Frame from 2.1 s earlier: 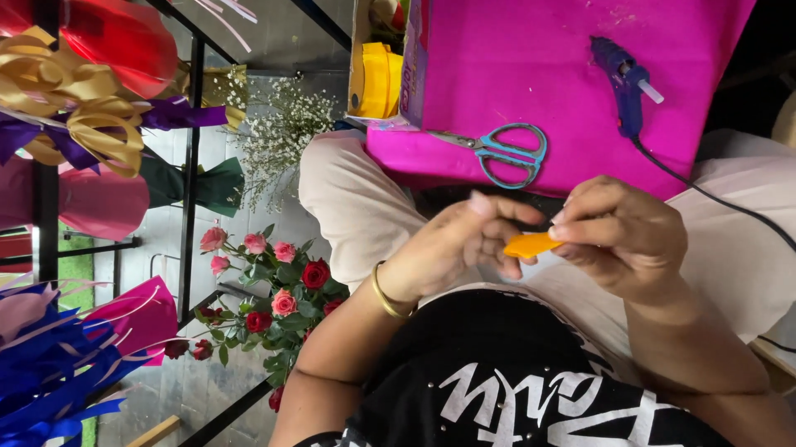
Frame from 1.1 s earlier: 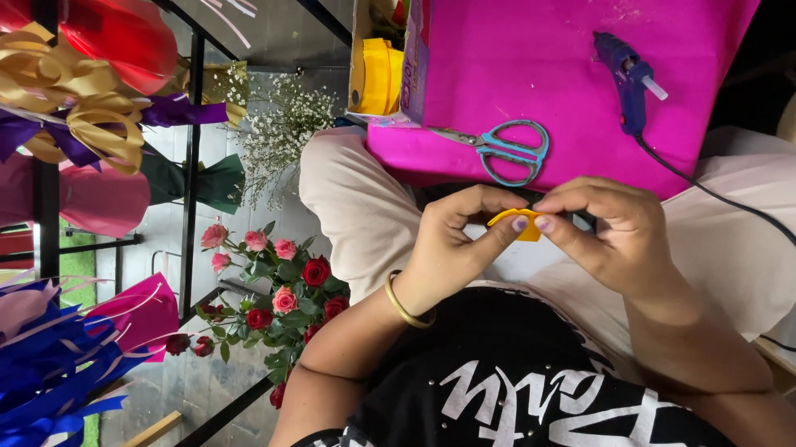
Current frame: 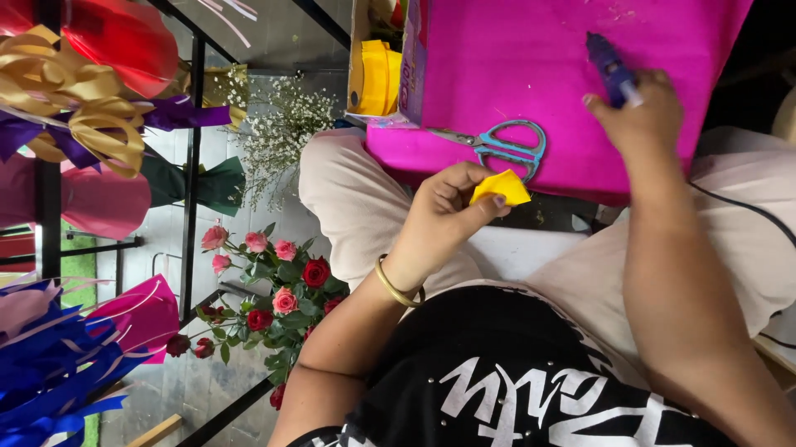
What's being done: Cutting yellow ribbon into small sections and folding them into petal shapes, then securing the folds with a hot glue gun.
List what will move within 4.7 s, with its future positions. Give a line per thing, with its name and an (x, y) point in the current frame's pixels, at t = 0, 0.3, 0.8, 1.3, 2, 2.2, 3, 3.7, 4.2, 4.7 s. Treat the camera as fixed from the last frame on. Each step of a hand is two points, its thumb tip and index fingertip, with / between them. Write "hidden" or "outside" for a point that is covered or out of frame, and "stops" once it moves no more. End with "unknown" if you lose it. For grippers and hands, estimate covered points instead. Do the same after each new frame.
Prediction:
yellow ribbon petal: (501, 190) (469, 169) (458, 160) (460, 163) (459, 160) (473, 168) (511, 207) (519, 215) (517, 215) (491, 195)
blue hot glue gun: (617, 75) (638, 81) (587, 182) (582, 182) (643, 65) (636, 66) (623, 76) stops
left hand: (503, 202)/(504, 186) (472, 176)/(472, 171) (465, 170)/(458, 161) (467, 173)/(461, 166) (460, 167)/(460, 158) (477, 176)/(477, 169) (515, 219)/(515, 211) (524, 231)/(523, 221) (521, 225)/(521, 216) (498, 201)/(495, 194)
right hand: (585, 96)/(630, 87) (614, 97)/(607, 96) (570, 198)/(588, 192) (565, 199)/(594, 192) (629, 84)/(648, 78) (619, 80)/(631, 92) (536, 227)/(534, 224) (546, 223)/(566, 205) (539, 226)/(563, 177) (689, 116)/(714, 77)

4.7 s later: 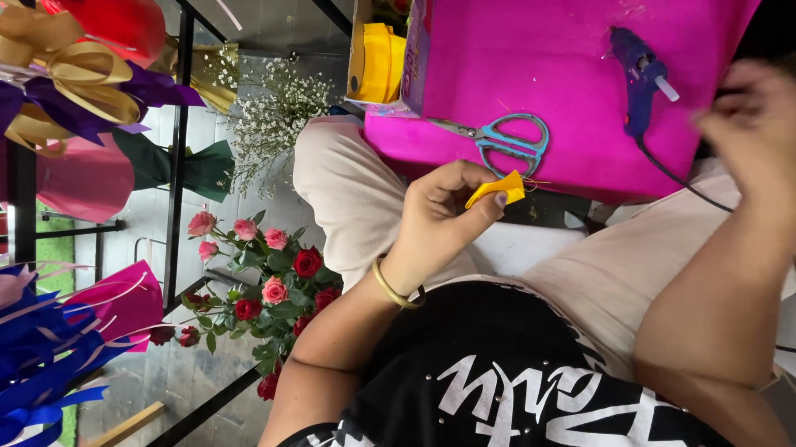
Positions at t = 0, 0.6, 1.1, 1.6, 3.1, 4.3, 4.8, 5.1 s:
yellow ribbon petal: (498, 190) (478, 174) (475, 174) (479, 180) (510, 213) (520, 219) (518, 219) (508, 240)
blue hot glue gun: (642, 70) (669, 130) (631, 213) (627, 213) (640, 78) stops
left hand: (505, 197)/(502, 189) (483, 181)/(477, 176) (479, 179)/(475, 178) (484, 187)/(483, 182) (508, 216)/(513, 208) (520, 219)/(524, 207) (515, 228)/(521, 207) (491, 232)/(497, 236)
right hand: (693, 116)/(720, 78) (642, 145)/(634, 143) (600, 224)/(624, 220) (598, 222)/(622, 217) (625, 173)/(608, 157) (539, 215)/(540, 229) (531, 227)/(529, 224) (527, 243)/(531, 256)

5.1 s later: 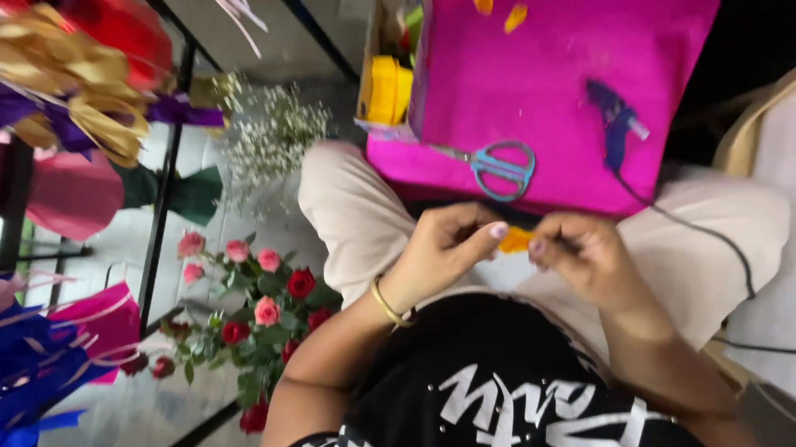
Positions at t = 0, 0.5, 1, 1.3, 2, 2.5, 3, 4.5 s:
yellow ribbon petal: (515, 240) (538, 265) (465, 336) (441, 410) (461, 410) (429, 374) (399, 227) (372, 238)
light blue scissors: (488, 164) (488, 164) (488, 164) (488, 164) (488, 164) (488, 164) (477, 149) (497, 277)
left hand: (503, 229)/(507, 234) (401, 275)/(397, 276) (384, 336)/(414, 294) (465, 395)/(463, 377) (457, 371)/(462, 361) (454, 367)/(454, 355) (440, 220)/(452, 208) (446, 234)/(438, 253)
right hand: (530, 244)/(533, 257) (559, 268)/(554, 274) (502, 320)/(506, 334) (479, 384)/(488, 385) (513, 405)/(492, 326) (451, 358)/(464, 369) (522, 172)/(514, 145) (504, 341)/(498, 233)

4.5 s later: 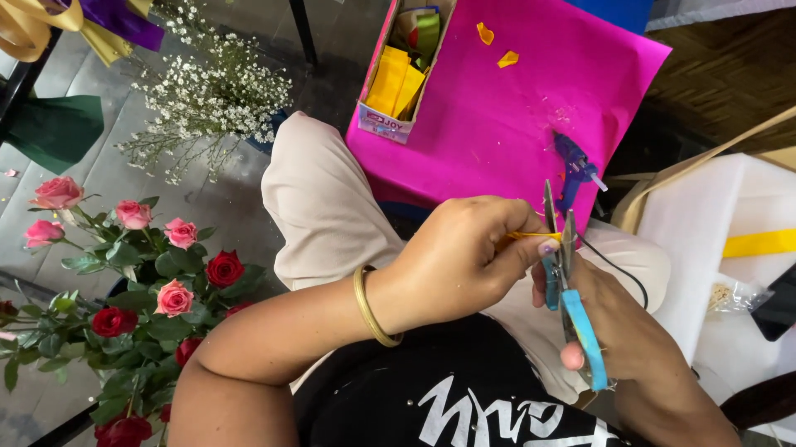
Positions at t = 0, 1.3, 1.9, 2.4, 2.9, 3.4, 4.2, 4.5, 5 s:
yellow ribbon petal: (532, 235) (488, 205) (484, 160) (493, 55) stops
light blue scissors: (567, 292) (494, 183) stops
left hand: (550, 243)/(529, 261) (496, 221)/(505, 175) (482, 185)/(480, 153) (457, 156)/(457, 147) (459, 145)/(453, 170) (456, 177)/(458, 167) (464, 176)/(458, 176) (463, 162)/(450, 179) (462, 165)/(455, 177)
right hand: (572, 354)/(527, 248) (502, 217)/(504, 209) (498, 164)/(498, 160) (513, 91)/(515, 87) (502, 193)/(495, 216) (472, 241)/(472, 231) (467, 240)/(468, 238) (467, 239)/(472, 247) (470, 239)/(472, 251)

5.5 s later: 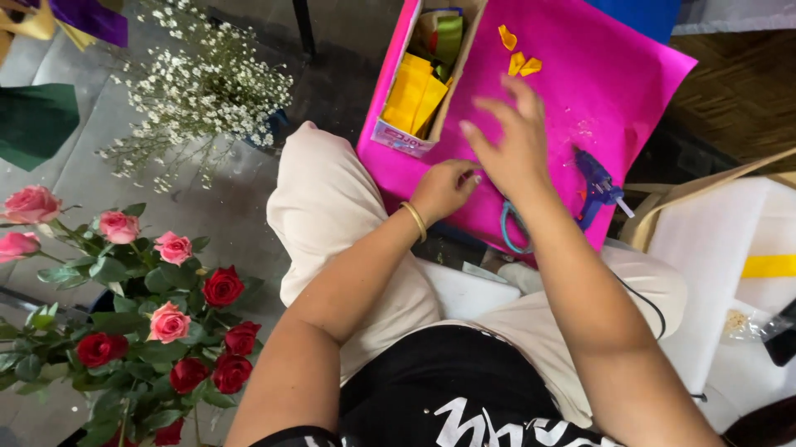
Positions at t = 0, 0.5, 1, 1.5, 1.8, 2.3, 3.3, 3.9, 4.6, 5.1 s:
yellow ribbon strip: (428, 104) (432, 101) (534, 224) (594, 274) (616, 287) (629, 284) (619, 289) (623, 304) (619, 289) (608, 290)
left hand: (478, 178)/(480, 170) (478, 173)/(482, 166) (513, 178)/(529, 204) (585, 271)/(583, 259) (628, 314)/(611, 274) (626, 276)/(616, 269) (632, 295)/(619, 288) (621, 287)/(619, 277) stops
right hand: (467, 123)/(475, 103) (444, 82)/(447, 80) (568, 213)/(574, 215) (603, 270)/(610, 258) (627, 281)/(632, 281) (661, 338)/(678, 243) (626, 279)/(615, 274) (637, 287)/(647, 285) (635, 294)/(645, 244) (618, 291)/(611, 267)

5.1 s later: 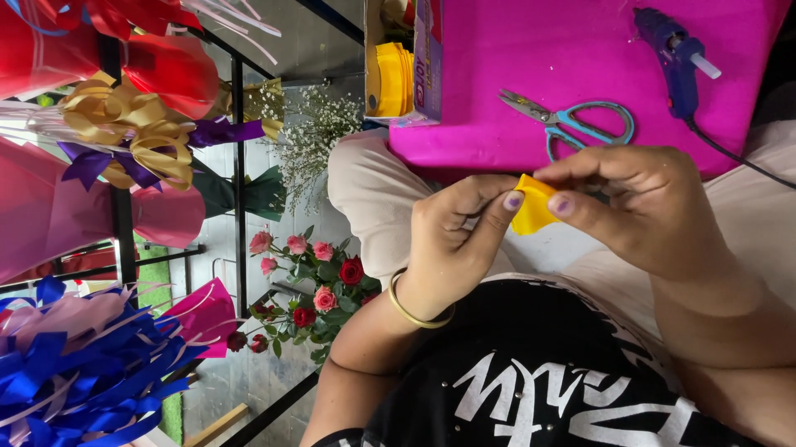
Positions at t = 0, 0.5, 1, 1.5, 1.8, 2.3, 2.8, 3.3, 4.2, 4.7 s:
blue hot glue gun: (674, 51) (674, 51) (674, 51) (674, 51) (674, 51) (660, 43) (703, 138) (651, 206) (648, 212) (650, 223)
yellow ribbon strip: (532, 205) (534, 247) (530, 195) (530, 209) (530, 214) (520, 204) (493, 185) (495, 189) (489, 186) (488, 184)
left hand: (516, 197)/(522, 188) (524, 240)/(517, 231) (507, 215)/(506, 218) (510, 224)/(515, 207) (502, 212)/(512, 217) (494, 205)/(500, 207) (470, 192)/(478, 194) (473, 197)/(481, 201) (467, 196)/(472, 200) (461, 193)/(469, 197)
right hand: (548, 202)/(540, 175) (532, 235)/(526, 232) (539, 234)/(527, 192) (528, 224)/(546, 220) (554, 229)/(541, 192) (630, 69)/(679, 55) (677, 182)/(706, 123) (612, 225)/(631, 201) (605, 225)/(633, 205) (609, 239)/(628, 209)

